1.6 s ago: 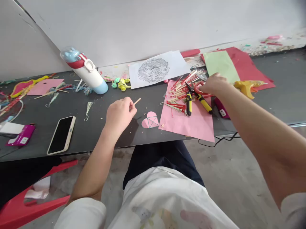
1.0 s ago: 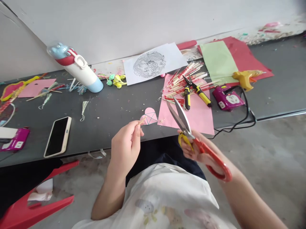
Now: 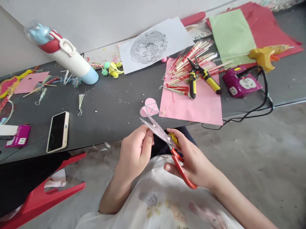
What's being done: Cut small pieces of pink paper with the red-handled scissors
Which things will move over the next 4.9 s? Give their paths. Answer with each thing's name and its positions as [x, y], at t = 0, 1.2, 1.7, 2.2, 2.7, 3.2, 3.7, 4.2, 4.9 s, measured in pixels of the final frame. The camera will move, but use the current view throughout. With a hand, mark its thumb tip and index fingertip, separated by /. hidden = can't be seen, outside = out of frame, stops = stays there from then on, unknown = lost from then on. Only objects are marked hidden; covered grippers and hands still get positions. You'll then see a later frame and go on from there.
thin wooden stick: [152, 128] [153, 129] [157, 129] stops
left hand: [149, 133]/[151, 142] [150, 134]/[150, 143] [154, 135]/[154, 141] [156, 135]/[157, 141] [156, 136]/[158, 139] [157, 135]/[157, 141] [157, 135]/[157, 140] [155, 133]/[154, 140] [154, 134]/[155, 135]
right hand: [162, 166]/[167, 132] [161, 159]/[165, 135] [164, 153]/[177, 149] [165, 157]/[175, 151] [166, 157]/[177, 153] [166, 158]/[179, 154] [164, 156]/[177, 153] [163, 150]/[176, 153] [166, 150]/[179, 152]

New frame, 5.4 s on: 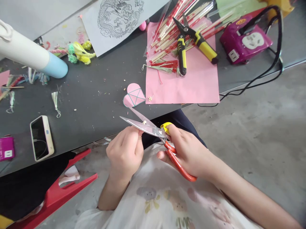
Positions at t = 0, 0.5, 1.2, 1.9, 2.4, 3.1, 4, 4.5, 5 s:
thin wooden stick: [144, 123] [145, 124] [146, 125] [148, 126] [148, 119] [149, 122] stops
left hand: [136, 131]/[141, 136] [139, 131]/[141, 140] [140, 129]/[142, 142] [141, 129]/[142, 145] [142, 127]/[148, 121] [140, 128]/[147, 131] [141, 129]/[145, 135] [142, 127]/[145, 134] [144, 128]/[146, 138]
right hand: [154, 152]/[168, 143] [156, 145]/[177, 143] [156, 150]/[171, 140] [157, 145]/[176, 142] [155, 145]/[174, 142] [156, 152]/[174, 144] [158, 143]/[176, 143] [156, 145]/[168, 136] [157, 147]/[171, 139]

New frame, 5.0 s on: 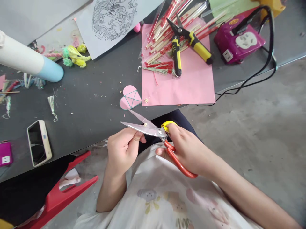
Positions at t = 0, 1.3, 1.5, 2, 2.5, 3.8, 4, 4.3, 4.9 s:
left hand: [140, 131]/[143, 141] [140, 130]/[146, 128] [138, 131]/[145, 133] [140, 132]/[143, 138] [143, 131]/[144, 140] [143, 131]/[143, 142] [143, 130]/[145, 133] [142, 128]/[146, 131] [142, 130]/[143, 140]
right hand: [154, 149]/[168, 141] [152, 143]/[166, 141] [152, 144]/[166, 141] [154, 147]/[168, 139] [155, 143]/[172, 141] [155, 143]/[173, 142] [156, 140]/[174, 141] [154, 142]/[170, 141] [154, 143]/[171, 141]

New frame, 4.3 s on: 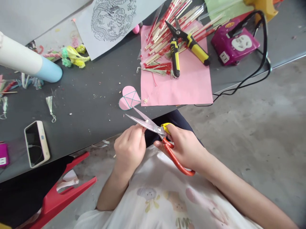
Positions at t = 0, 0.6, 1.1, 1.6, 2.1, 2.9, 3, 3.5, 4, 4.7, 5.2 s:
scissors with red and yellow handles: [162, 133] [162, 133] [162, 132] [163, 133] [162, 134] [163, 133] [163, 133] [163, 133] [165, 129] [169, 117] [169, 116]
thin wooden stick: [146, 122] [146, 124] [147, 120] [149, 124] [146, 127] [149, 124] [149, 124] [148, 123] [147, 114] [150, 106] [151, 107]
left hand: [142, 129]/[146, 131] [141, 130]/[143, 140] [142, 127]/[144, 125] [142, 131]/[147, 133] [140, 133]/[145, 141] [143, 130]/[149, 130] [144, 131]/[149, 133] [143, 129]/[147, 136] [146, 118]/[148, 119] [150, 107]/[151, 115] [151, 107]/[150, 117]
right hand: [154, 142]/[169, 141] [153, 143]/[170, 141] [153, 141]/[170, 141] [154, 145]/[169, 142] [155, 145]/[172, 141] [154, 147]/[167, 140] [154, 148]/[168, 140] [154, 141]/[172, 140] [154, 134]/[171, 136] [163, 125]/[176, 130] [164, 122]/[179, 127]

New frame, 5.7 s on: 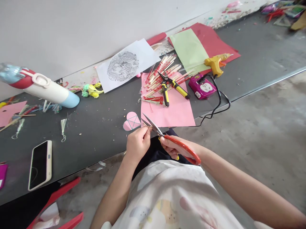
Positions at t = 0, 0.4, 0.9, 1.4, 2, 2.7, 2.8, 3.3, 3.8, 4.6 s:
scissors with red and yellow handles: [163, 135] [163, 136] [162, 137] [163, 135] [167, 126] [160, 121] [160, 121] [157, 119] [158, 119] [194, 58]
thin wooden stick: [150, 128] [150, 128] [148, 129] [146, 131] [144, 125] [100, 125] [112, 120] stops
left hand: [150, 129]/[149, 137] [149, 129]/[151, 134] [148, 130]/[149, 135] [148, 131]/[148, 140] [144, 126]/[146, 127] [125, 114]/[128, 114] [121, 111]/[124, 110] [140, 112]/[140, 115] [143, 113]/[143, 118] [130, 100]/[132, 102]
right hand: [159, 137]/[170, 145] [159, 137]/[169, 146] [159, 138]/[168, 148] [158, 143]/[168, 142] [160, 133]/[172, 133] [153, 129]/[167, 126] [153, 128]/[167, 126] [153, 126]/[168, 121] [153, 126]/[170, 120] [187, 58]/[211, 63]

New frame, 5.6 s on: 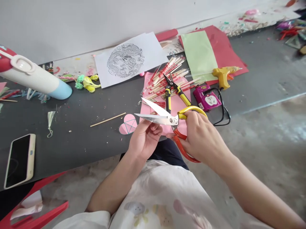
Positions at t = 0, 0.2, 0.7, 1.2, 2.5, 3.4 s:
scissors with red and yellow handles: [173, 121] [178, 123] [179, 125] [173, 127] [190, 144] [188, 142]
right hand: [168, 131]/[179, 120] [174, 132]/[184, 121] [174, 135]/[184, 125] [166, 136]/[177, 131] [180, 157]/[190, 151] [182, 154]/[191, 152]

